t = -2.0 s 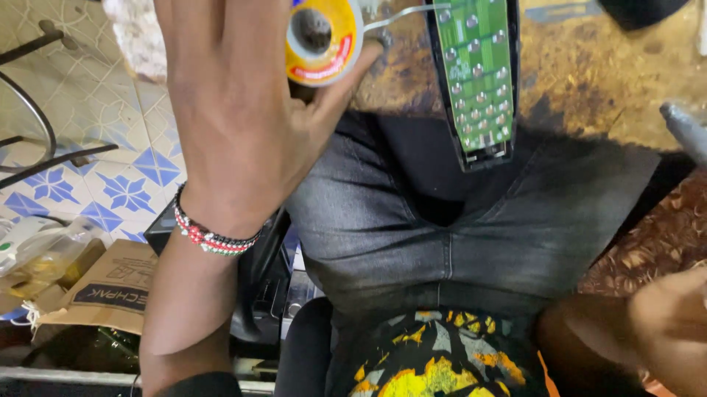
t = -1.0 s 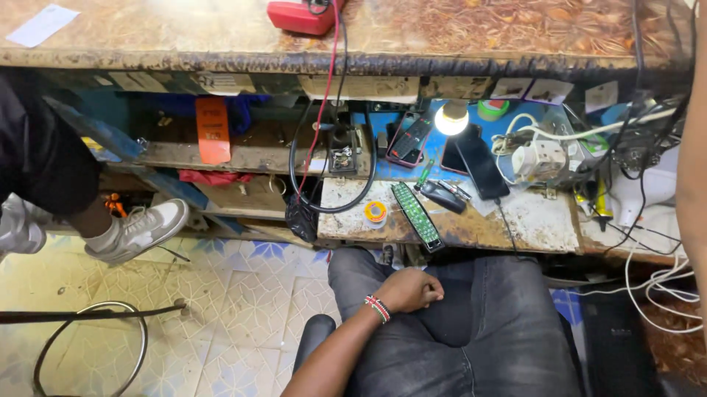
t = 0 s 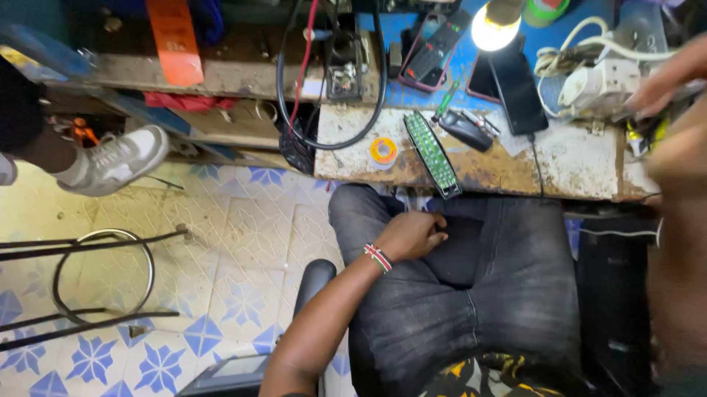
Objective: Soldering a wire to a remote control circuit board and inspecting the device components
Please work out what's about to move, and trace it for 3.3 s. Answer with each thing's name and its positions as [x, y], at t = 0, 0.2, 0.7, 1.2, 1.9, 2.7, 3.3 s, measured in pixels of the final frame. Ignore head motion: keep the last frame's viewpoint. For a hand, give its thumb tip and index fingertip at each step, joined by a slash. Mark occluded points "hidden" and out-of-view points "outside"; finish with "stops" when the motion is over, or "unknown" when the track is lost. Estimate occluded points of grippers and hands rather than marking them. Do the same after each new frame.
open remote control with green circuit board: [432, 154] [432, 154] [437, 158] [460, 202] [462, 246] [469, 263] [465, 273]
left hand: [443, 238]/[443, 228] [444, 236]/[445, 227] [425, 197]/[435, 198] [464, 235]/[480, 217] [439, 238]/[487, 254] [445, 245]/[496, 271] [452, 251]/[489, 280]
right hand: [630, 129]/[658, 75] [467, 198]/[497, 160] [435, 201]/[457, 178] [466, 271]/[501, 224] [452, 311]/[466, 265] [451, 323]/[466, 270] [460, 341]/[447, 289]

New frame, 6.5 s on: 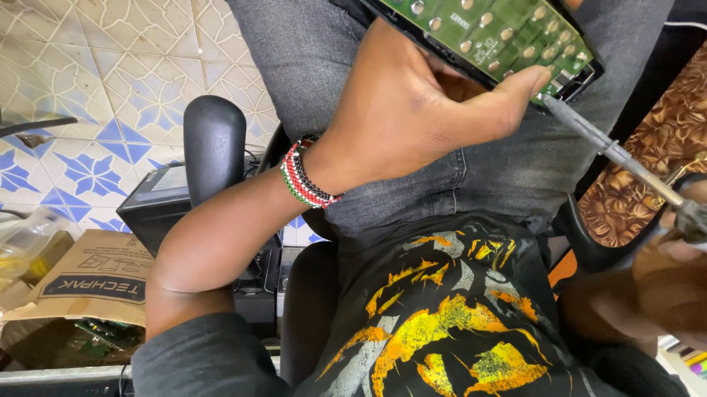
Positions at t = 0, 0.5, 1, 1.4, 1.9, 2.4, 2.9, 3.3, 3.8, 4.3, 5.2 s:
open remote control with green circuit board: [477, 24] [475, 24] [475, 22] [449, 3] [496, 67] [519, 139] [521, 125] [522, 86] [493, 47] [410, 17] [396, 7]
soldering iron: [679, 207] [679, 206] [680, 198] [681, 192] [688, 218] [705, 276] outside outside outside [653, 250] [617, 242]
left hand: [544, 75]/[557, 39] [545, 79]/[568, 31] [540, 77]/[573, 15] [527, 75]/[560, 18] [521, 128]/[571, 83] [513, 192]/[580, 174] [521, 183]/[586, 171] [557, 167]/[616, 103] [578, 160]/[631, 68] [545, 84]/[565, 39] [533, 68]/[545, 58]

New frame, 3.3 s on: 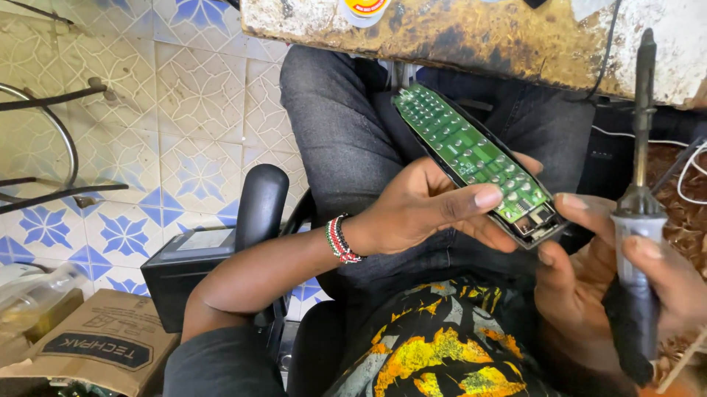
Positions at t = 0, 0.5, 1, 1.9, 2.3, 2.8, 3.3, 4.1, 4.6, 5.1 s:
open remote control with green circuit board: [475, 160] [456, 140] [413, 125] [405, 120] [404, 120] [406, 117] [453, 153] [485, 190] [496, 217] [498, 223]
soldering iron: [640, 215] [633, 204] [598, 283] [562, 268] [563, 269] [612, 264] [609, 188] [643, 300] [641, 369] [641, 366]
left hand: [494, 199]/[532, 172] [505, 196]/[531, 153] [485, 158]/[494, 138] [478, 151]/[486, 147] [476, 151]/[486, 149] [480, 155]/[489, 139] [489, 184]/[499, 201] [486, 206]/[530, 216] [486, 232]/[533, 247] [487, 237]/[531, 254]
right hand: [553, 242]/[627, 246] [555, 233]/[637, 242] [611, 325]/[601, 308] [563, 304]/[561, 284] [569, 309]/[568, 284] [605, 313]/[598, 289] [507, 231]/[582, 220] [590, 327]/[533, 257] [539, 332]/[502, 282] [523, 303]/[479, 284]

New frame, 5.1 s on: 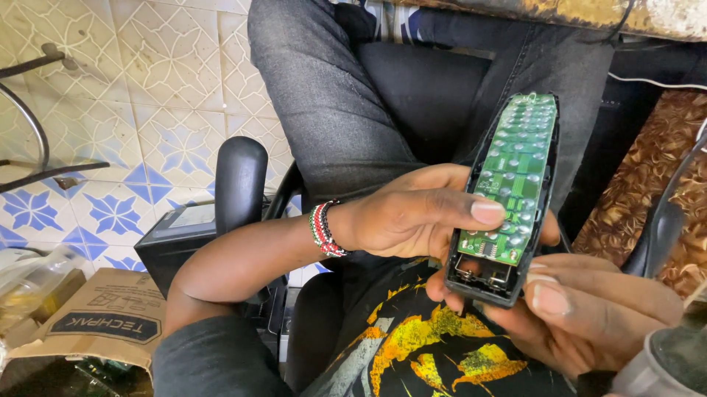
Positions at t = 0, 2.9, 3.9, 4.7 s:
open remote control with green circuit board: [506, 196] [420, 71] [373, 54] [381, 50]
black AAA battery: hidden outside outside [384, 151]
left hand: [493, 217]/[543, 231] [464, 85]/[436, 63] [366, 18]/[422, 19] [380, 33]/[427, 23]

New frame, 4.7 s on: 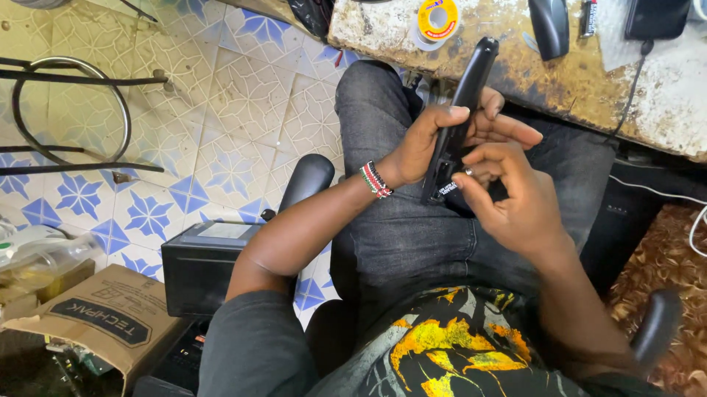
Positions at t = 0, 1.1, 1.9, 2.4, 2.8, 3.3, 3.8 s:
open remote control with green circuit board: [460, 121] [454, 120] [442, 113] [448, 114] [448, 117] [457, 119] [466, 126]
black AAA battery: [454, 184] [451, 176] [438, 173] [441, 170] [447, 176] hidden hidden
black AAA battery: [589, 18] hidden [451, 167] [449, 170] [447, 175] hidden hidden
left hand: [462, 111]/[495, 111] [463, 101]/[472, 115] [445, 86]/[464, 97] [451, 88]/[469, 103] [461, 92]/[476, 93] [486, 105]/[480, 104] [503, 118]/[493, 109]
right hand: [460, 174]/[471, 155] [582, 28]/outside [445, 179]/[460, 177] [436, 190]/[455, 170] [477, 156]/[483, 168] outside outside

